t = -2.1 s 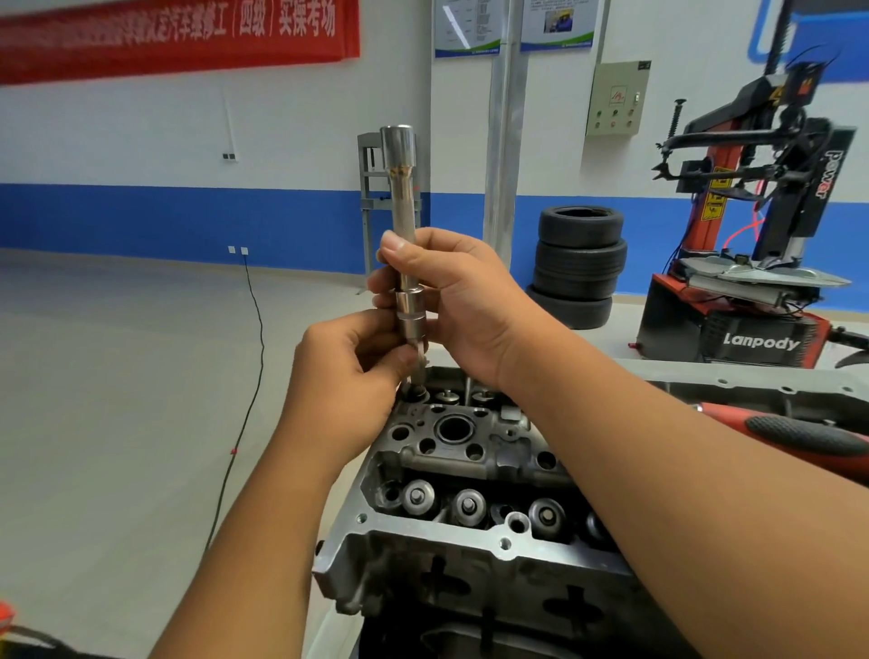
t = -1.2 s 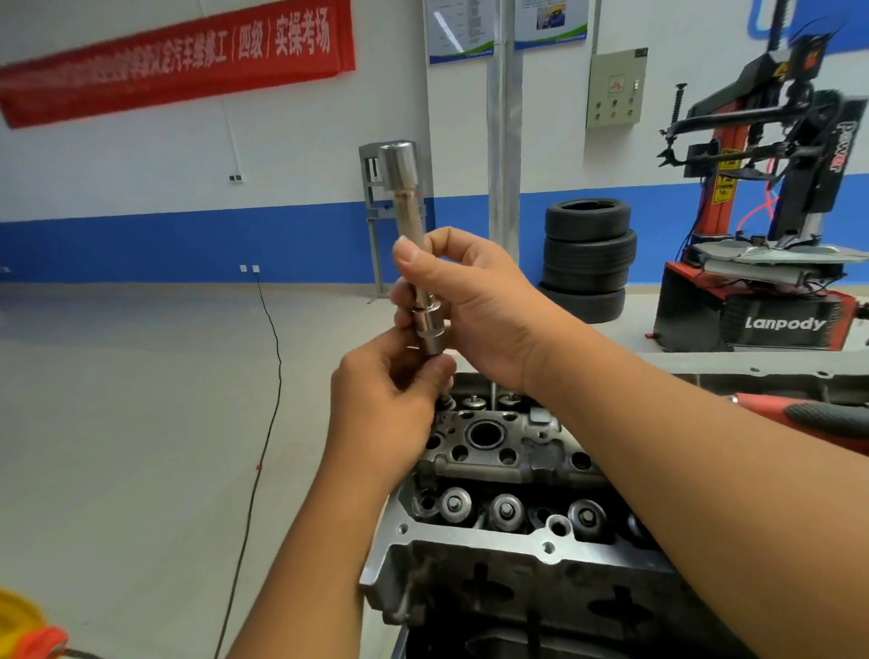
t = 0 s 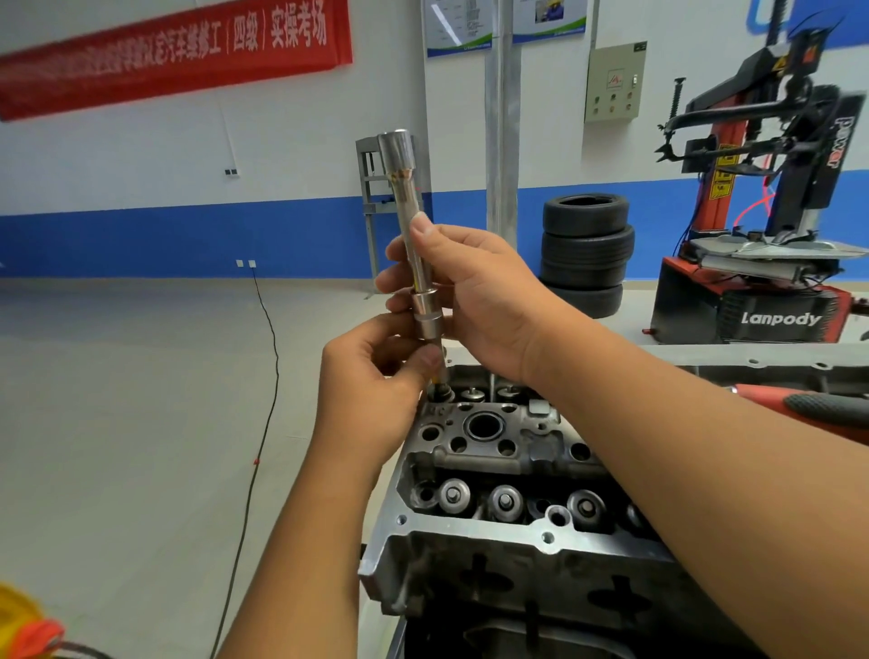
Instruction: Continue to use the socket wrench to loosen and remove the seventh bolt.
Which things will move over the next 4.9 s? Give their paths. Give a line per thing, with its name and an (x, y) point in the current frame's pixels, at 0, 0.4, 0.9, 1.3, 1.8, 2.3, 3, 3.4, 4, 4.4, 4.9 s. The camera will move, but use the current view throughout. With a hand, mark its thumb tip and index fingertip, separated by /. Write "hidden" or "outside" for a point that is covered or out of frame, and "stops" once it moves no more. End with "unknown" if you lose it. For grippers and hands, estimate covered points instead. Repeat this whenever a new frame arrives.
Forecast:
left hand: (435, 348)/(440, 318) (452, 352)/(441, 319) (444, 348)/(446, 319) (440, 353)/(454, 318) (450, 354)/(441, 316) (453, 351)/(439, 307) (446, 346)/(445, 304) (443, 330)/(445, 304) (442, 342)/(454, 309) (442, 327)/(455, 311) (442, 349)/(450, 312)
right hand: (405, 225)/(395, 267) (398, 233)/(397, 271) (399, 228)/(396, 273) (401, 224)/(400, 270) (397, 228)/(401, 271) (396, 220)/(403, 261) (402, 215)/(404, 260) (401, 221)/(410, 260) (406, 216)/(407, 253) (402, 225)/(403, 256) (417, 211)/(398, 257)

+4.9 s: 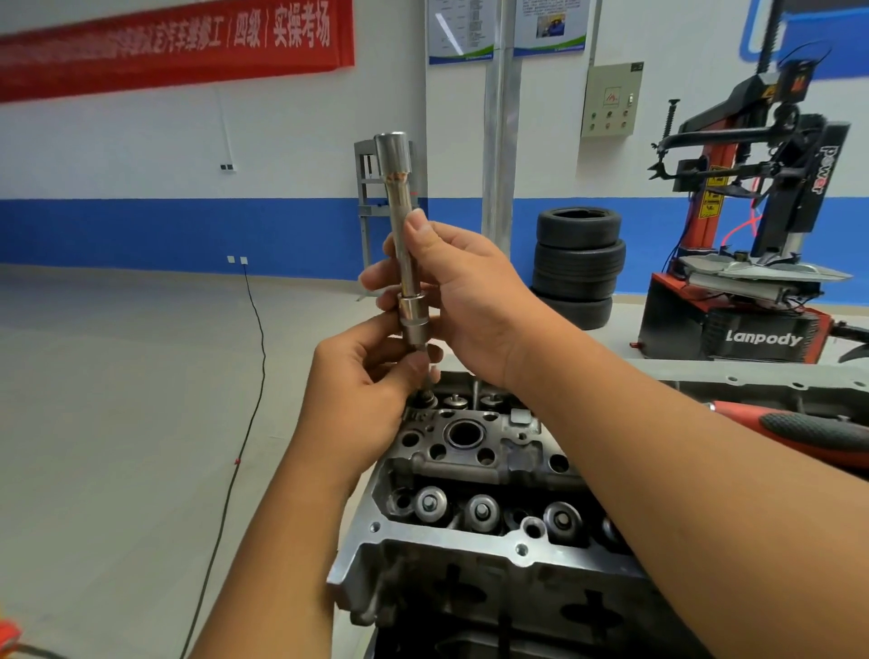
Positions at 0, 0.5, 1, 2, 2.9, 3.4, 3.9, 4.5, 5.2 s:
left hand: (426, 354)/(435, 317) (427, 353)/(432, 319) (420, 347)/(426, 307) (434, 352)/(412, 314) (435, 354)/(420, 326) (431, 350)/(429, 321) (425, 359)/(434, 327) (434, 357)/(427, 330) (435, 354)/(421, 319)
right hand: (406, 215)/(385, 260) (393, 231)/(380, 255) (390, 228)/(377, 253) (380, 253)/(385, 266) (382, 246)/(385, 266) (377, 263)/(388, 275) (377, 263)/(393, 275) (380, 253)/(388, 270) (389, 239)/(371, 264)

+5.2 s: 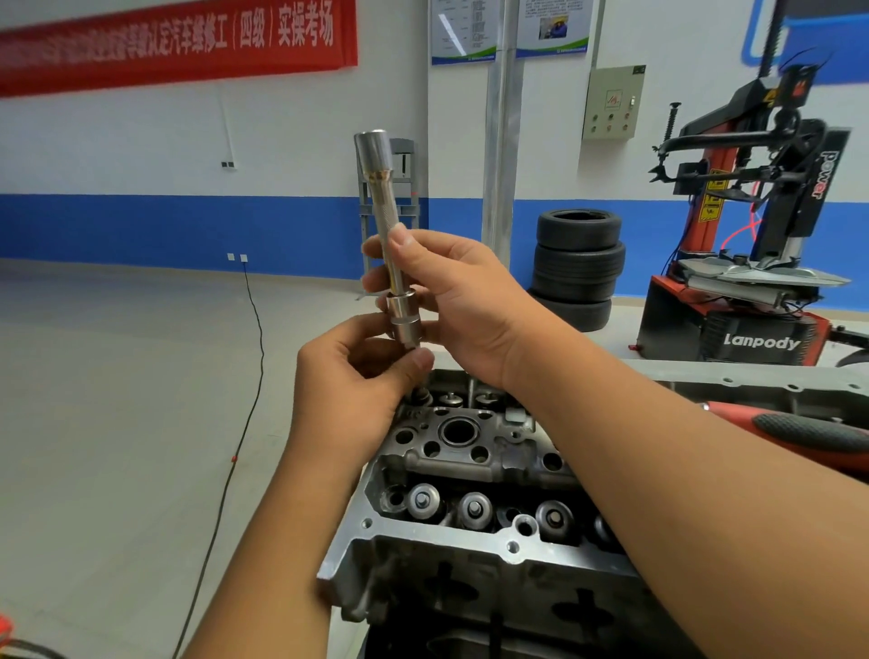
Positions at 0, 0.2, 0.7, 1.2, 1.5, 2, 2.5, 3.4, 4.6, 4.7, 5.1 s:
chrome socket extension bar: (387, 221) (387, 220) (413, 218) (403, 220) (393, 219) (408, 218) (408, 220) stops
left hand: (430, 352)/(416, 316) (432, 347)/(423, 320) (422, 339)/(434, 318) (412, 348)/(433, 357) (417, 352)/(421, 350) (418, 351)/(425, 352) (421, 354)/(420, 349) (430, 357)/(426, 355) (415, 352)/(428, 367) (425, 354)/(427, 356) (419, 353)/(421, 360)
right hand: (385, 236)/(367, 260) (380, 240)/(387, 261) (380, 245)/(403, 253) (386, 237)/(388, 257) (375, 247)/(390, 258) (386, 234)/(399, 256) (378, 228)/(397, 260) (393, 208)/(397, 252) (399, 204)/(387, 249) (398, 210)/(398, 248) (402, 201)/(393, 249)

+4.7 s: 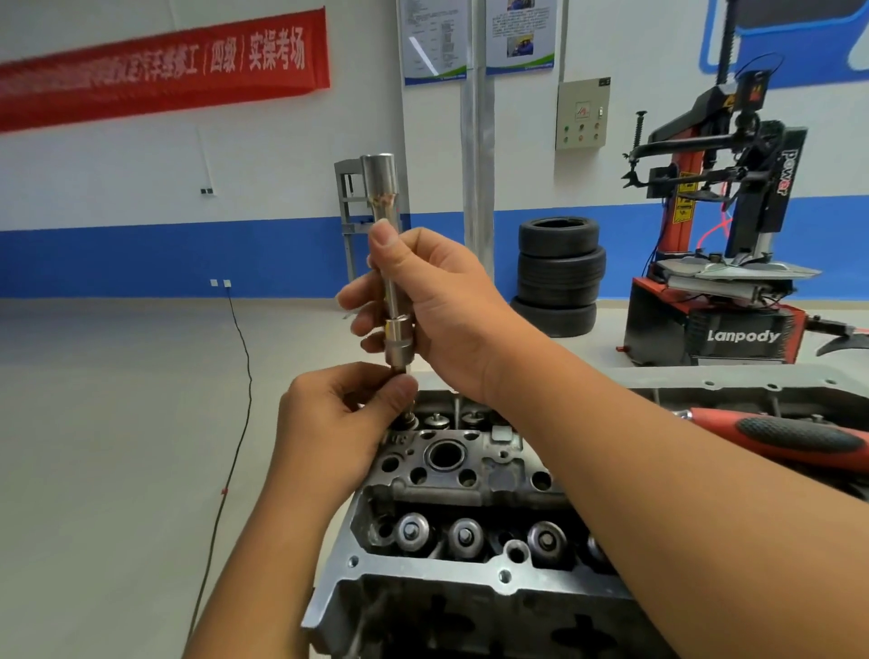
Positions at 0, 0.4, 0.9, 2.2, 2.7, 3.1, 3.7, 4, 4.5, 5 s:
chrome socket extension bar: (388, 247) (388, 244) (387, 243) (389, 244) (385, 245) (386, 244) (379, 246) (379, 245) (380, 245) (370, 244)
left hand: (408, 377)/(409, 379) (402, 375)/(403, 383) (420, 373)/(409, 364) (405, 371)/(403, 370) (398, 363)/(415, 370) (394, 373)/(413, 370) (425, 386)/(403, 376) (405, 385)/(405, 373) (409, 384)/(399, 372) (398, 411)/(420, 404)
right hand: (369, 235)/(372, 272) (373, 225)/(368, 274) (378, 228)/(380, 261) (368, 246)/(373, 272) (371, 242)/(362, 284) (366, 243)/(371, 280) (356, 248)/(361, 283) (370, 239)/(360, 281) (351, 275)/(361, 292) (355, 255)/(360, 298)

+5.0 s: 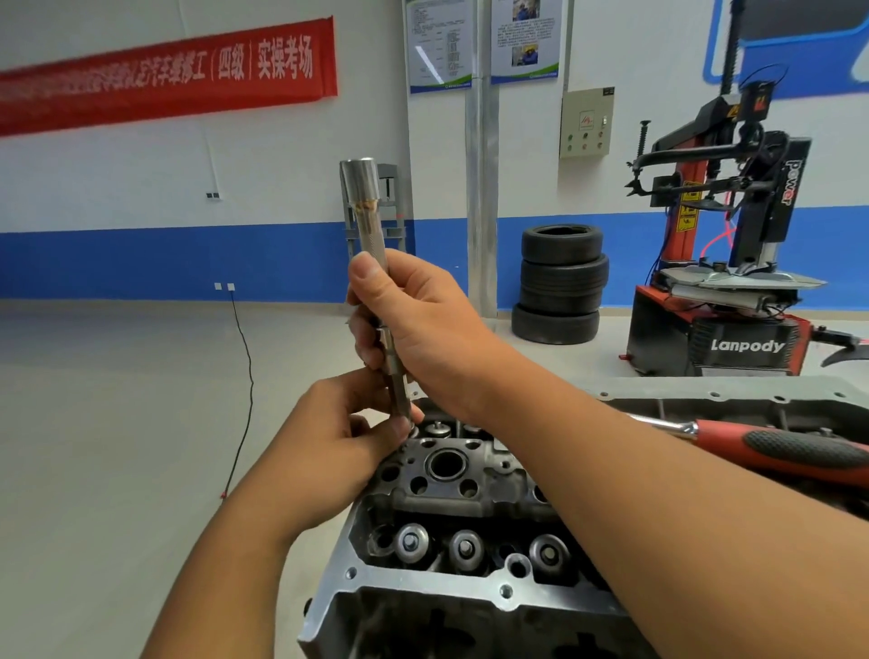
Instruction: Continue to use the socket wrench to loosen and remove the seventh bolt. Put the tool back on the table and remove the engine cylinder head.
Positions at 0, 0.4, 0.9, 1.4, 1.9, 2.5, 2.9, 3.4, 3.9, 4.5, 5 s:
chrome socket extension bar: (373, 250) (423, 222) (454, 237) (464, 240) (456, 243) (541, 170) hidden hidden hidden hidden (239, 323)
steel bit socket: (396, 380) (410, 352) (430, 363) (435, 363) (430, 369) (579, 335) hidden hidden hidden hidden (334, 656)
long dark cylinder head bolt: hidden hidden hidden hidden (410, 414) (525, 286) hidden hidden hidden hidden hidden
left hand: (400, 418)/(421, 411) (419, 414)/(413, 397) (417, 410)/(418, 415) (413, 386)/(419, 412) (412, 345)/(422, 359) (461, 166)/(483, 202) unknown
right hand: (358, 261)/(362, 304) (399, 223)/(391, 269) (433, 221)/(419, 267) (447, 219)/(429, 267) (438, 226)/(418, 273) (488, 145)/(503, 192) unknown

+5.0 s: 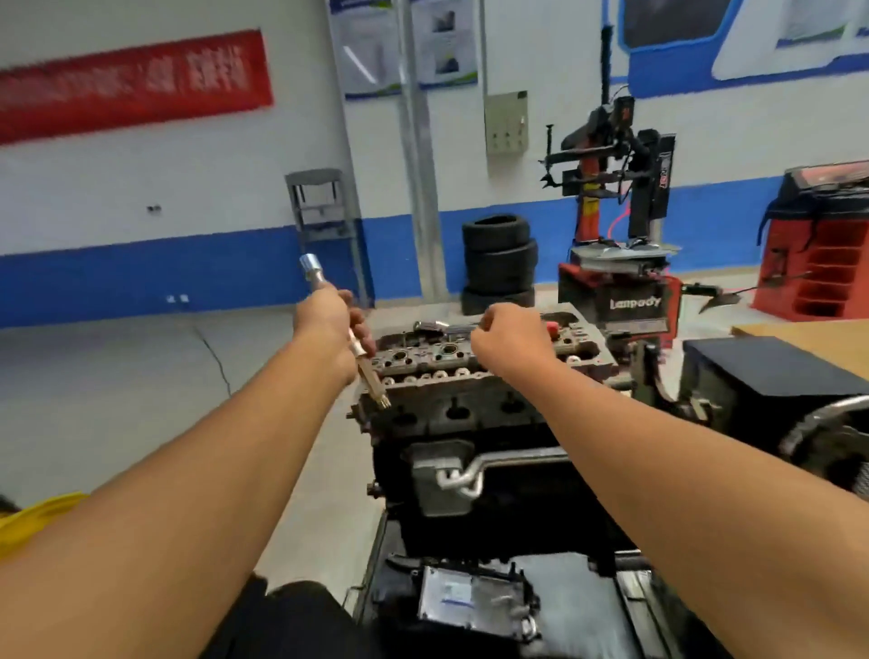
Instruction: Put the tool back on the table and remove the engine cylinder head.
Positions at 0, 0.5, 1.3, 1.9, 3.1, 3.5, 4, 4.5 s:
chrome socket extension bar: (326, 296) (359, 319) (595, 352) outside hidden hidden hidden hidden
steel bit socket: (369, 378) (369, 407) (523, 427) (706, 451) hidden hidden hidden hidden
ratchet wrench with red and black handle: (472, 329) (494, 330) (587, 424) outside hidden hidden hidden hidden
left hand: (332, 292)/(354, 300) (362, 314)/(371, 306) (586, 389)/(601, 361) (747, 428)/(746, 460) unknown
right hand: (480, 334)/(481, 336) (440, 334)/(463, 329) (546, 332)/(574, 356) outside unknown

